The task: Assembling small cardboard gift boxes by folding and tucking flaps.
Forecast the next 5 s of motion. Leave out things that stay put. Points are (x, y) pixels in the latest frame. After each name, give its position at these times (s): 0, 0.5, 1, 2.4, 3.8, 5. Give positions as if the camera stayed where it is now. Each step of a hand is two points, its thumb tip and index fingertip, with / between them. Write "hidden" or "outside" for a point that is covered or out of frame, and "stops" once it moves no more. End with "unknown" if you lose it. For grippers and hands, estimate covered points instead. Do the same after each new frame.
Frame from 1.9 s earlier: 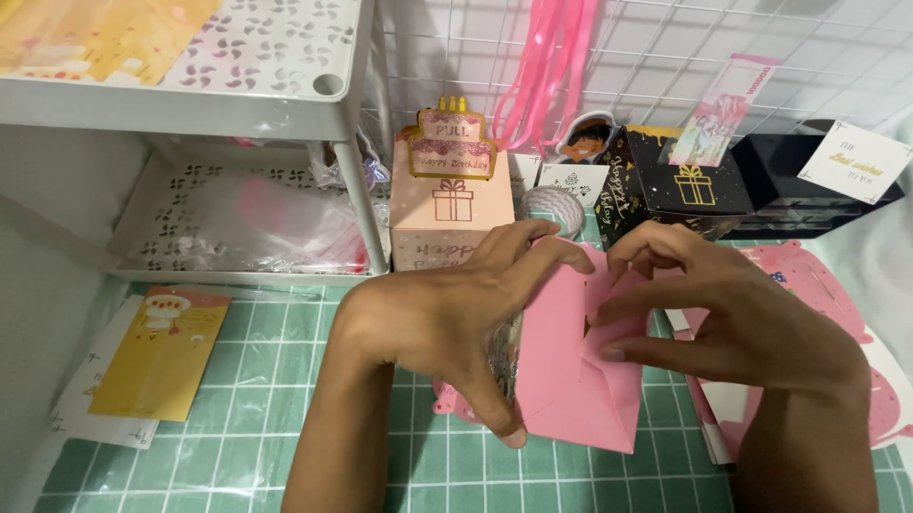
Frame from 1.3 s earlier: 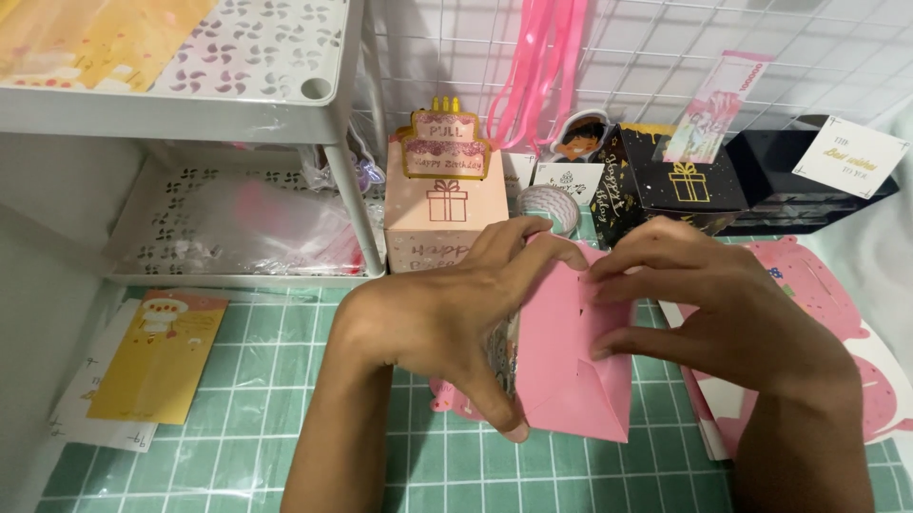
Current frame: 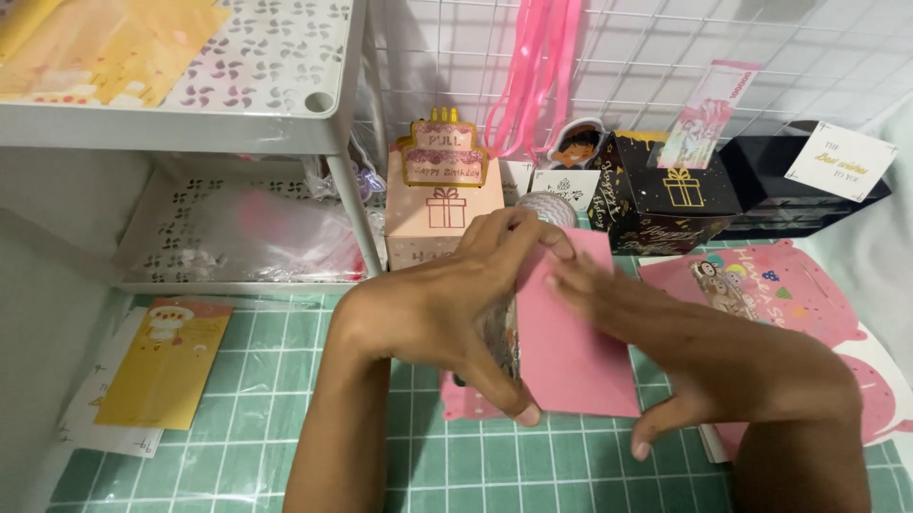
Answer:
pink cardboard gift box with handle: (556, 331) (575, 363) (644, 303) (532, 334) (557, 374) (519, 338)
left hand: (525, 423)/(555, 269) (510, 268)/(539, 217) (517, 188)/(532, 253) (499, 214)/(449, 248) (694, 269)/(661, 242) (473, 413)/(427, 318)
right hand: (622, 464)/(556, 278) (634, 322)/(619, 192) (598, 250)/(546, 206) (604, 367)/(560, 266) (627, 416)/(589, 225) (557, 363)/(584, 300)

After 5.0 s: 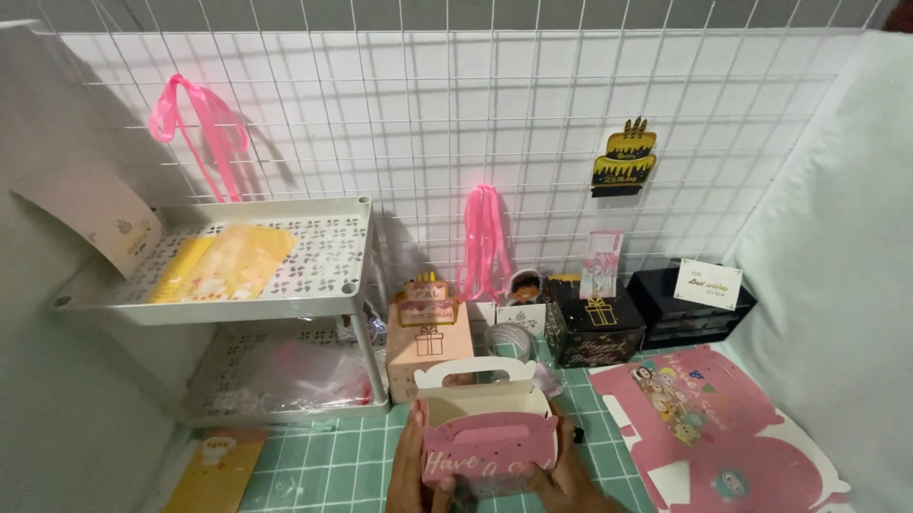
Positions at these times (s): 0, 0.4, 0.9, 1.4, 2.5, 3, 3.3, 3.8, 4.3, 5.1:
left hand: (446, 481)/(413, 415) (435, 472)/(416, 413) (438, 448)/(419, 418) (449, 474)/(425, 420) (442, 479)/(423, 439) (443, 478)/(425, 438) (443, 478)/(425, 438) (438, 481)/(424, 439) (502, 495)/(465, 441) (535, 461)/(531, 464)
right hand: (521, 455)/(542, 404) (521, 455)/(537, 406) (517, 412)/(500, 419) unknown

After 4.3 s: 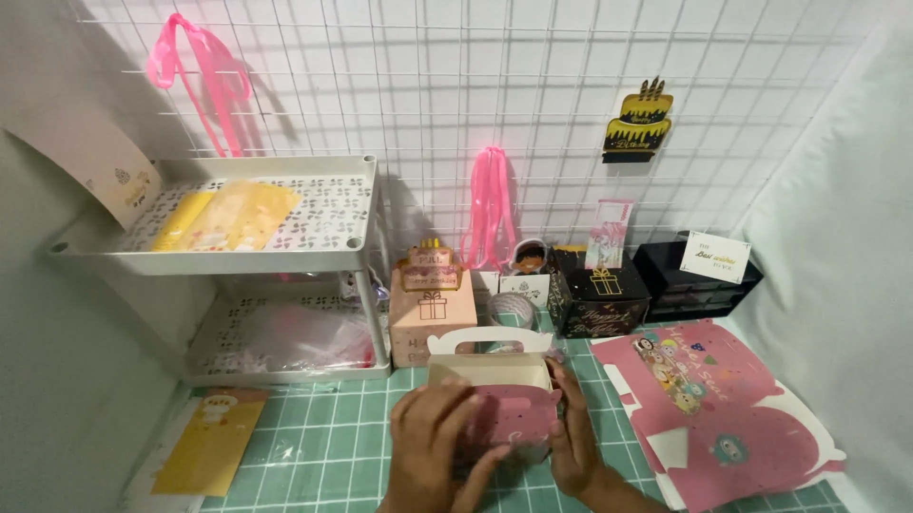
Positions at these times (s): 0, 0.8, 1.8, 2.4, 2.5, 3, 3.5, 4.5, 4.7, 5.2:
pink cardboard gift box with handle: (496, 399) (488, 384) (495, 361) (494, 386) (490, 392) (482, 395) (488, 385) (496, 399) (505, 406) (495, 405)
left hand: (505, 449)/(470, 395) (538, 420)/(534, 423) (517, 403)/(518, 411) (528, 414)/(511, 414) (538, 419)/(509, 413) (441, 346)/(447, 306) (415, 358)/(422, 351) (442, 372)/(450, 372) (448, 391)/(456, 381) (502, 321)/(475, 348)
right hand: (559, 420)/(556, 371) (555, 415)/(556, 363) (540, 389)/(543, 362) (540, 377)/(541, 334) (531, 365)/(525, 321) (536, 352)/(534, 346) (526, 333)/(542, 343) (523, 355)/(520, 313) (534, 344)/(531, 324) (512, 326)/(515, 321)

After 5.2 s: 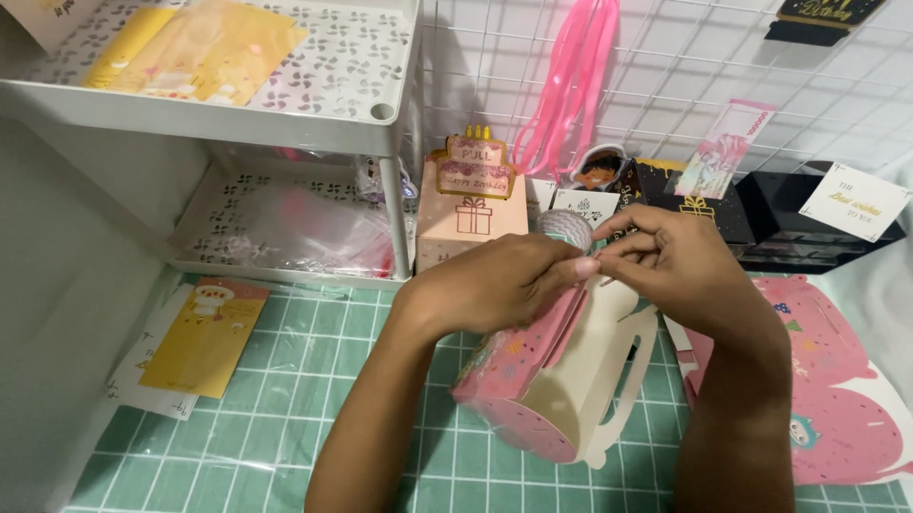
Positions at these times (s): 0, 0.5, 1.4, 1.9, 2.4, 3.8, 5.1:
pink cardboard gift box with handle: (556, 368) (532, 349) (543, 346) (530, 348) (531, 359) (543, 339) (538, 319)
left hand: (597, 264)/(542, 291) (558, 271)/(537, 276) (532, 317)/(520, 283) (469, 318)/(460, 302) (514, 329)/(485, 316) (529, 294)/(522, 289) (482, 301)/(504, 294)
right hand: (591, 263)/(595, 256) (637, 331)/(620, 292) (605, 352)/(595, 341) (589, 332)/(599, 353) (597, 349)/(603, 357) (555, 289)/(601, 299) (599, 277)/(597, 289)

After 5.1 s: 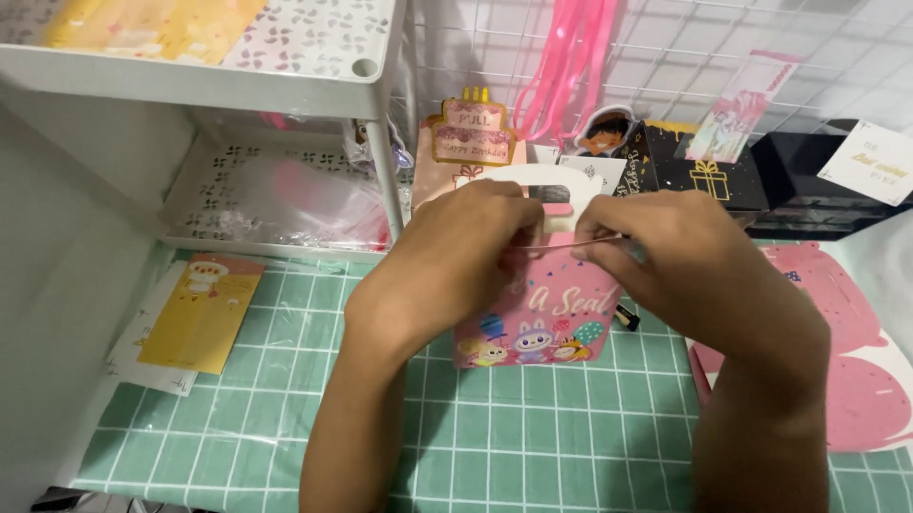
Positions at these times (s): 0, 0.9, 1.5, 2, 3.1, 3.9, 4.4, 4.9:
pink cardboard gift box with handle: (539, 292) (542, 318) (546, 313) (553, 303) (571, 310) (571, 312) (545, 306) (539, 306)
left hand: (480, 274)/(503, 266) (497, 315)/(502, 317) (505, 327)/(507, 324) (497, 312)/(503, 319) (516, 289)/(563, 230) (514, 292)/(517, 288) (540, 273)/(512, 276) (539, 274)/(508, 275)
right hand: (604, 247)/(602, 261) (560, 337)/(549, 301) (592, 270)/(599, 232) (593, 259)/(592, 261) (578, 272)/(640, 269) (628, 289)/(627, 285) (613, 266)/(615, 269) (567, 282)/(575, 272)

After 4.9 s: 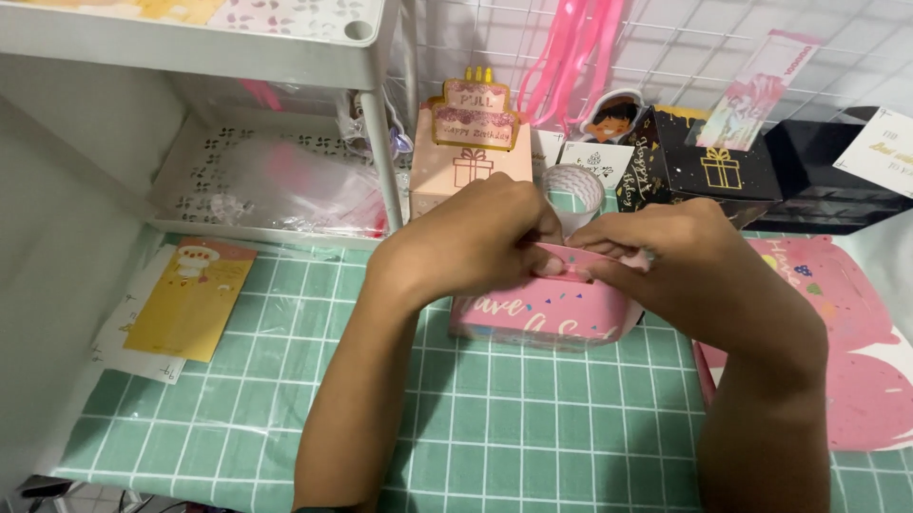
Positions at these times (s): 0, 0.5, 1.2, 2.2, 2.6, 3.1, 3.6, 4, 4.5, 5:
pink cardboard gift box with handle: (542, 296) (540, 295) (540, 297) (558, 300) (561, 298) (560, 297) (559, 297) (555, 297) (549, 297) (557, 301)
left hand: (543, 263)/(509, 263) (525, 257)/(508, 273) (565, 282)/(536, 294) (534, 257)/(543, 269) (552, 270)/(545, 272) (569, 269)/(555, 278) (613, 290)/(580, 292) (593, 280)/(561, 276) (607, 278)/(576, 288) (611, 272)/(595, 284)
right hand: (573, 271)/(581, 261) (571, 259)/(585, 258) (575, 259)/(589, 254) (653, 271)/(646, 278) (654, 263)/(640, 275) (653, 272)/(639, 274) (656, 276)/(640, 279) (645, 280)/(633, 282) (628, 274)/(621, 283) (647, 299)/(631, 288)

